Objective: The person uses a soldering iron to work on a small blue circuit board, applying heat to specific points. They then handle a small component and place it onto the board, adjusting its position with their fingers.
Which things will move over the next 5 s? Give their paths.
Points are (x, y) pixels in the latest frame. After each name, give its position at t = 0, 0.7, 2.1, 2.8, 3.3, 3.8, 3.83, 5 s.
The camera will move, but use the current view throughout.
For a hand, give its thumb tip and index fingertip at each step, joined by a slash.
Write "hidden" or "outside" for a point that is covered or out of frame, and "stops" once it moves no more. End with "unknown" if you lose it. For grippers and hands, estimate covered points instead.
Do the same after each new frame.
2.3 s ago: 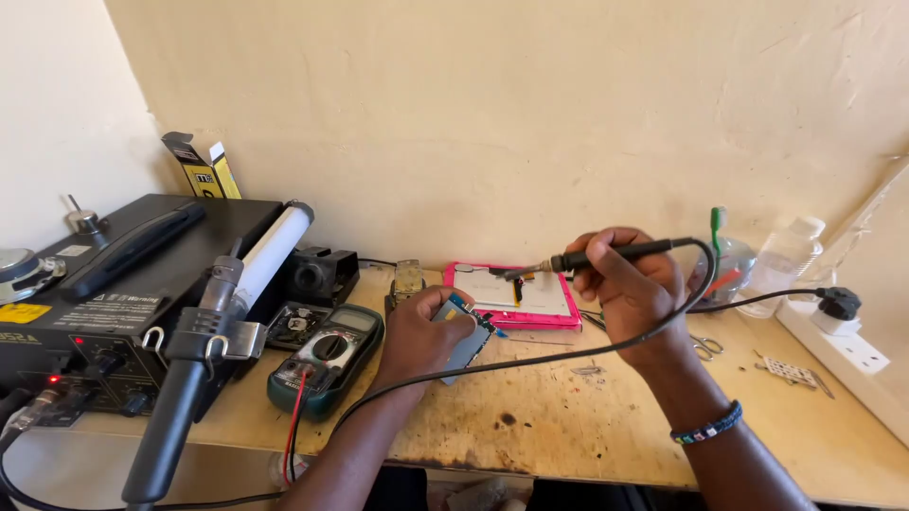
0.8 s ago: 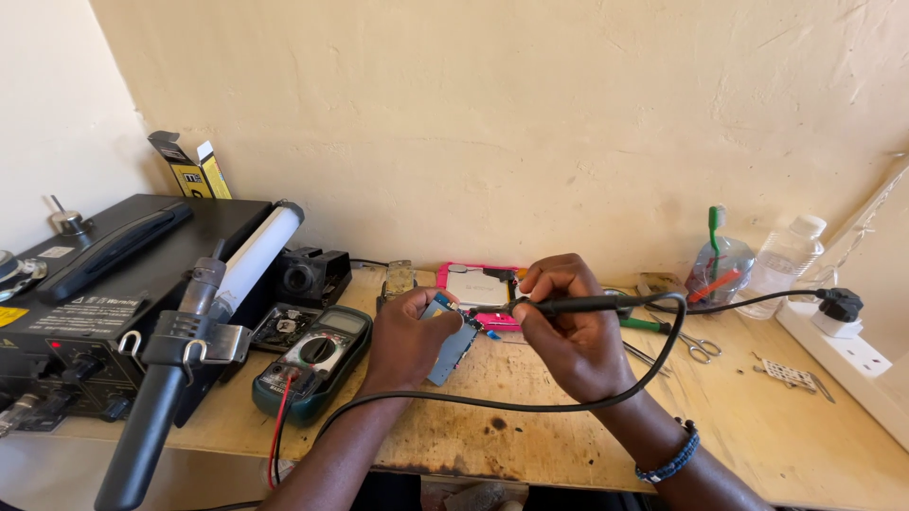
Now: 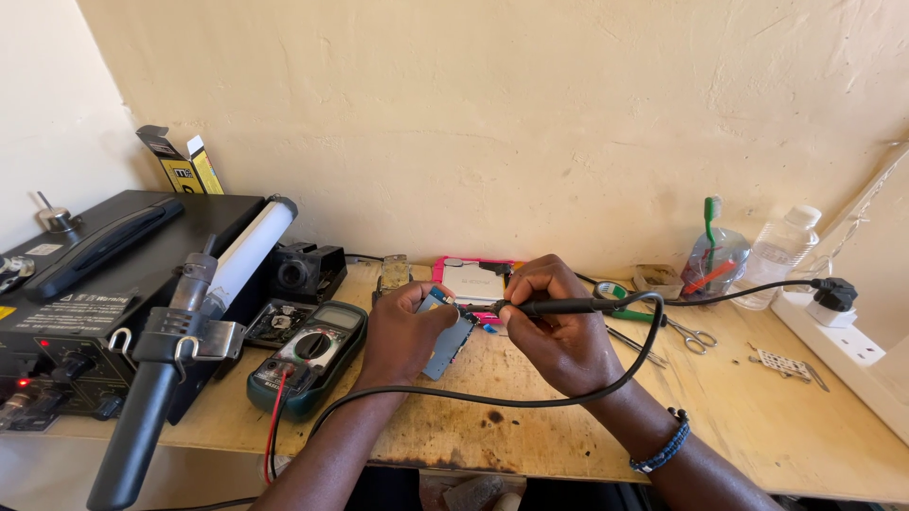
black soldering iron: (531, 307) (530, 313) (528, 316) (535, 307) (530, 310) (547, 298) (547, 298) (579, 284)
small blue circuit board: (445, 332) (445, 332) (445, 333) (444, 332) (445, 330) (445, 326) (444, 326) (423, 302)
left hand: (454, 313)/(456, 301) (454, 314)/(457, 303) (456, 313)/(458, 302) (456, 314)/(457, 303) (454, 314)/(457, 302) (456, 311)/(458, 291) (456, 311)/(458, 291) (432, 280)/(426, 262)
right hand: (506, 305)/(516, 298) (502, 308)/(513, 303) (495, 313)/(504, 311) (508, 301)/(517, 297) (501, 308)/(513, 306) (522, 292)/(535, 289) (522, 292)/(535, 290) (555, 285)/(566, 281)

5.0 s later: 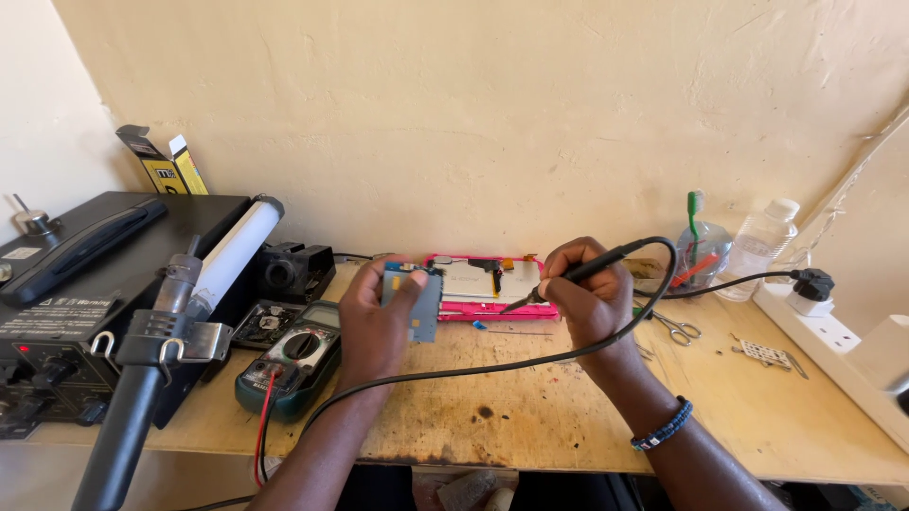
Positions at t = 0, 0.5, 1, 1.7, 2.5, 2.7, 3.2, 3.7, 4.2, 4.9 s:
black soldering iron: (565, 280) (567, 288) (543, 290) (530, 299) (547, 291) (545, 291) (543, 292) (546, 291) (542, 290) (549, 293)
small blue circuit board: (412, 301) (459, 352) (382, 288) (408, 302) (444, 337) stops
left hand: (420, 278)/(414, 260) (483, 343)/(485, 313) (370, 265)/(358, 247) (412, 276)/(402, 254) (474, 318)/(473, 317) stops
right hand: (542, 281)/(553, 277) (544, 294)/(547, 293) (519, 293)/(528, 290) (501, 305)/(508, 301) (530, 297)/(531, 293) stops

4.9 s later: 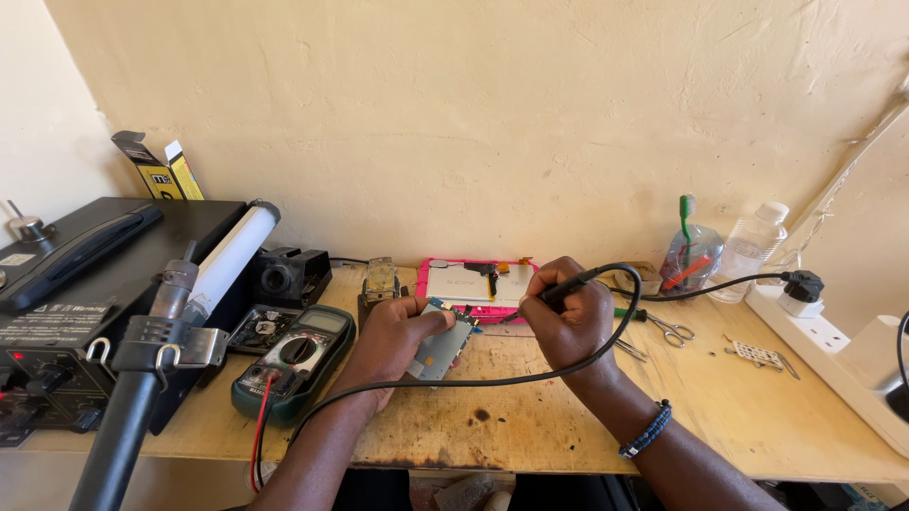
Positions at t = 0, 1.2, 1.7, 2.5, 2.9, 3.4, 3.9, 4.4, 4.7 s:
black soldering iron: (545, 297) (473, 285) (458, 297) (452, 296) (466, 285) stops
small blue circuit board: (440, 341) (375, 294) (373, 295) (373, 293) (374, 295) (373, 294) (373, 296) (384, 292) (385, 291)
left hand: (468, 322)/(470, 318) (370, 265)/(364, 257) (370, 262)/(366, 257) (368, 260)/(363, 257) (369, 262)/(365, 258) (367, 263)/(363, 258) (367, 263)/(363, 258) (375, 267)/(376, 260) (366, 269)/(376, 263)
right hand: (528, 298)/(531, 299) (450, 291)/(458, 281) (439, 308)/(441, 300) (429, 312)/(430, 306) (441, 293)/(447, 286) stops

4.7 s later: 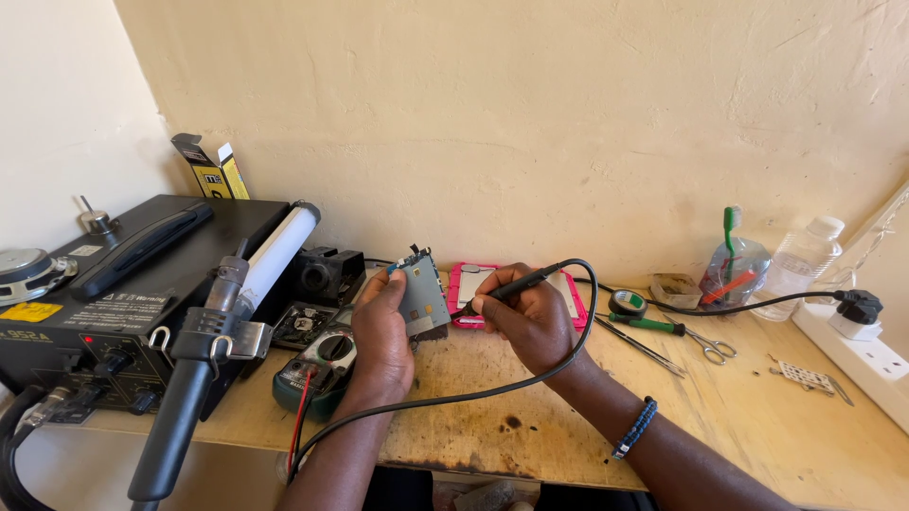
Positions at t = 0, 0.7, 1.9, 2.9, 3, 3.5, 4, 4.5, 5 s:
black soldering iron: (497, 294) (500, 294) (511, 284) (530, 297) (527, 296) (520, 301) (518, 305) (513, 309) (504, 309)
small blue circuit board: (419, 294) (411, 311) (424, 325) stops
left hand: (402, 271)/(411, 265) (386, 286)/(404, 283) (397, 290)/(408, 303) (376, 309)/(392, 304) stops
right hand: (477, 299)/(481, 293) (481, 296)/(485, 300) (494, 287)/(496, 285) (509, 304)/(517, 304) (505, 304)/(513, 303) (501, 312)/(508, 310) (498, 313)/(504, 312) (495, 320)/(500, 317) (483, 314)/(490, 317)

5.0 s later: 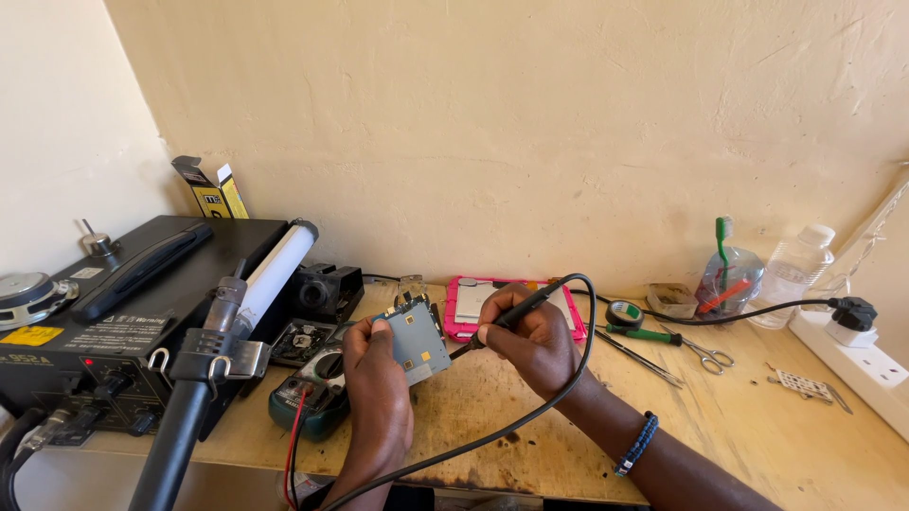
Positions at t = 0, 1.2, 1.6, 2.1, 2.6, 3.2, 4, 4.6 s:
black soldering iron: (500, 324) (498, 325) (498, 326) (508, 323) (515, 325) (514, 327) (521, 304) (565, 268)
small blue circuit board: (416, 341) (412, 302) (414, 302) (417, 305) (419, 307) (420, 309) (419, 309) (397, 300)
left hand: (374, 325)/(390, 323) (373, 288)/(386, 284) (374, 288)/(387, 283) (378, 290)/(389, 285) (383, 292)/(393, 286) (384, 291)/(391, 286) (382, 292)/(389, 286) (359, 292)/(365, 287)
right hand: (480, 329)/(487, 332) (478, 336)/(481, 334) (478, 338)/(482, 330) (488, 337)/(489, 328) (499, 343)/(500, 333) (497, 344)/(500, 336) (510, 311)/(510, 297) (586, 256)/(577, 259)

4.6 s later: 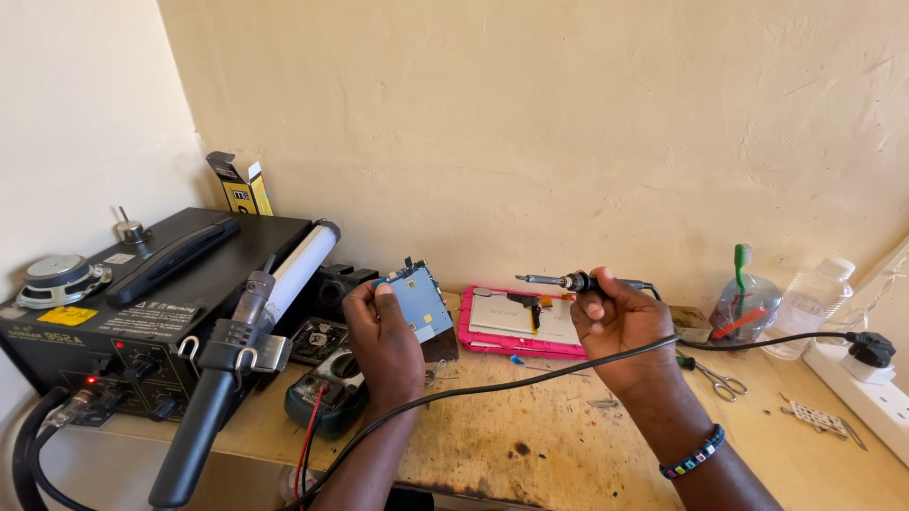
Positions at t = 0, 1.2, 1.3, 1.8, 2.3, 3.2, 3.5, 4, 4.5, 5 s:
black soldering iron: (582, 282) (474, 307) (473, 304) (485, 305) (489, 307) (546, 329) (546, 330) (546, 326) (546, 315) (551, 330)
small blue circuit board: (416, 304) (397, 300) (397, 299) (402, 300) (406, 302) (442, 284) (418, 332) (419, 345) (422, 325) (428, 328)
left hand: (380, 293)/(386, 288) (360, 293)/(364, 292) (360, 293)/(366, 291) (365, 293)/(371, 288) (369, 293)/(375, 289) (413, 272)/(413, 266) (385, 311)/(385, 311) (389, 333)/(384, 332) (391, 308)/(392, 304) (437, 317)/(409, 302)
right hand: (604, 272)/(595, 275) (458, 317)/(460, 306) (461, 313)/(462, 304) (466, 310)/(468, 306) (475, 313)/(477, 305) (540, 343)/(543, 319) (548, 348)/(547, 323) (547, 347)/(549, 323) (560, 320)/(562, 304) (542, 329)/(549, 323)

